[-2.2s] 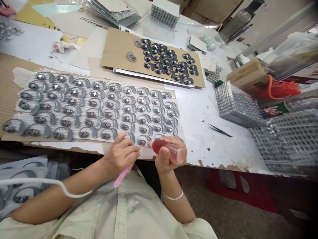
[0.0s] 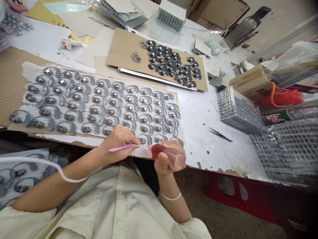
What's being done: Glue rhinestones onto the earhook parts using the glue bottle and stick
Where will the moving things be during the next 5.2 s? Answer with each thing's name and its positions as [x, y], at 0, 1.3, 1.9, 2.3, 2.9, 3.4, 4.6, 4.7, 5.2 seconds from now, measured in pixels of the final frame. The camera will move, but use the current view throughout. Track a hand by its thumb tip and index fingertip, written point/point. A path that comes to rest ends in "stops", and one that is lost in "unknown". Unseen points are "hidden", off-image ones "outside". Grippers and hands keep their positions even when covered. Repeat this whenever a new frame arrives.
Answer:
red glue squeeze bottle: [167, 156] [208, 143] [193, 142] [186, 141] [186, 143] [187, 143] [192, 147] stops
pink stick tool: [123, 147] [122, 155] [148, 169] [148, 170] [147, 169] [147, 168] [148, 167] stops
left hand: [139, 144]/[138, 147] [145, 146]/[146, 147] [159, 150]/[161, 153] stops
right hand: [160, 152]/[163, 146] [233, 141]/[208, 134] [189, 139]/[185, 136] [178, 138]/[178, 136] [178, 139]/[178, 138] [178, 139]/[180, 138] [181, 141]/[183, 140] [181, 141]/[183, 140] [182, 142]/[182, 143]

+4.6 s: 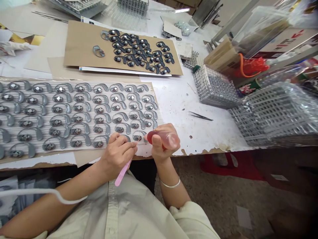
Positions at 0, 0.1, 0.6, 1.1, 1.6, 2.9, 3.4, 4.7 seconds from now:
red glue squeeze bottle: [163, 139] [163, 139] [163, 141] [162, 142] [160, 142] [158, 142] [166, 139] [188, 131]
pink stick tool: [124, 170] [124, 170] [124, 169] [121, 155] [119, 148] [119, 146] [118, 149] [102, 148]
left hand: [136, 148]/[137, 151] [136, 148]/[137, 151] [135, 147]/[137, 151] [134, 143]/[134, 147] [133, 142]/[134, 145] [134, 142]/[134, 144] [133, 142]/[133, 145] [125, 141]/[124, 140]
right hand: [152, 135]/[155, 133] [151, 135]/[155, 134] [153, 136]/[155, 136] [151, 139]/[154, 138] [149, 139]/[152, 137] [147, 140]/[150, 136] [161, 134]/[158, 136] [200, 121]/[186, 124]

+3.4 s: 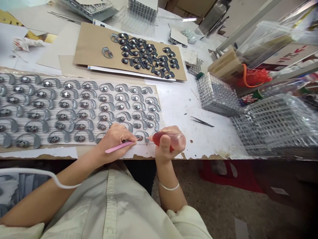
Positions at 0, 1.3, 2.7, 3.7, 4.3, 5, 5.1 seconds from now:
red glue squeeze bottle: [168, 140] [189, 134] [162, 160] [200, 131] [169, 146] stops
pink stick tool: [120, 147] [105, 144] [120, 149] [99, 145] [121, 146] stops
left hand: [135, 141]/[135, 144] [128, 139]/[127, 138] [137, 144]/[136, 146] [124, 138]/[125, 138] [135, 141]/[134, 145] stops
right hand: [164, 135]/[161, 136] [202, 126]/[188, 128] [150, 153]/[158, 148] [204, 127]/[197, 130] [166, 140]/[164, 138] [160, 139]/[161, 139] [160, 140]/[161, 140]

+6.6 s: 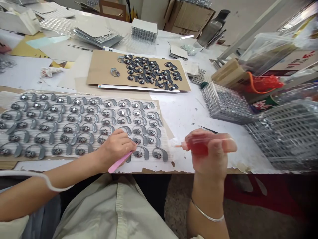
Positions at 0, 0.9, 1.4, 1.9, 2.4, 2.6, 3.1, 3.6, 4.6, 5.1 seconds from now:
red glue squeeze bottle: [208, 143] [155, 140] [154, 141] [156, 141] [156, 141] [157, 142] [161, 144] [159, 142] [159, 146] [159, 146]
pink stick tool: [121, 161] [120, 169] [120, 168] [120, 168] [119, 167] [119, 167] [119, 166] [119, 165] [120, 162] [120, 160]
left hand: [136, 148]/[136, 151] [134, 147]/[129, 155] [135, 146]/[130, 153] [134, 146]/[128, 154] [134, 145]/[130, 153] [134, 145]/[130, 153] [134, 145]/[130, 152] [134, 145]/[131, 152] [133, 146]/[132, 150] [133, 145]/[132, 149]
right hand: [211, 141]/[198, 138] [145, 136]/[147, 135] [144, 136]/[147, 136] [145, 136]/[149, 135] [145, 136]/[149, 135] [146, 136]/[150, 136] [151, 138]/[154, 137] [148, 136]/[152, 136] [148, 140]/[153, 139] [148, 138]/[152, 139]

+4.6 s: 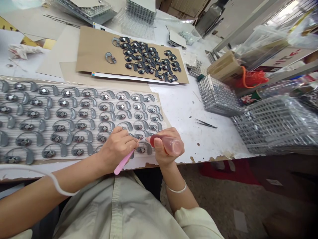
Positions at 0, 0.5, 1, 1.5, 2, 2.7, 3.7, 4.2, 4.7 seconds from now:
red glue squeeze bottle: [166, 143] [167, 143] [165, 144] [163, 145] [164, 145] [161, 144] [199, 133] [199, 105] [165, 116]
pink stick tool: [125, 161] [124, 159] [123, 148] [122, 143] [122, 142] [123, 141] [110, 133] [127, 143] [128, 155]
left hand: [138, 143]/[136, 147] [137, 142]/[136, 146] [135, 142]/[136, 145] [134, 141]/[135, 142] [133, 141]/[135, 142] [135, 140]/[135, 142] [130, 133]/[129, 132] [136, 132]/[138, 133] [138, 133]/[135, 138]
right hand: [155, 137]/[159, 136] [155, 136]/[158, 136] [153, 138]/[157, 138] [151, 139]/[155, 138] [154, 140]/[156, 137] [149, 139]/[153, 137] [211, 127]/[192, 130] [211, 93]/[191, 99] [156, 113]/[158, 113]

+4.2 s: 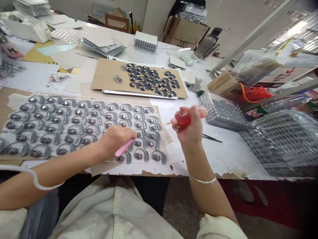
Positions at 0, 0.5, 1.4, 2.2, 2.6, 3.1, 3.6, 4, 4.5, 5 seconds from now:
red glue squeeze bottle: [188, 116] [157, 124] [151, 128] [151, 128] [152, 128] [153, 128] [154, 128] [156, 128] [155, 129] [154, 130]
pink stick tool: [125, 147] [125, 158] [126, 161] [126, 160] [126, 160] [126, 160] [125, 160] [124, 159] [124, 158] [125, 156]
left hand: [133, 137]/[135, 139] [135, 139]/[133, 144] [135, 140]/[133, 145] [135, 139]/[133, 145] [135, 139]/[132, 145] [135, 139]/[133, 144] [135, 139]/[132, 144] [134, 139]/[132, 144] [133, 138]/[131, 145] [132, 139]/[133, 143]
right hand: [195, 106]/[182, 111] [149, 121]/[151, 121] [141, 127]/[144, 124] [142, 126]/[144, 124] [143, 127]/[145, 124] [143, 126]/[146, 124] [145, 125]/[148, 125] [147, 126]/[149, 126] [145, 127]/[148, 126] [144, 129]/[147, 128]

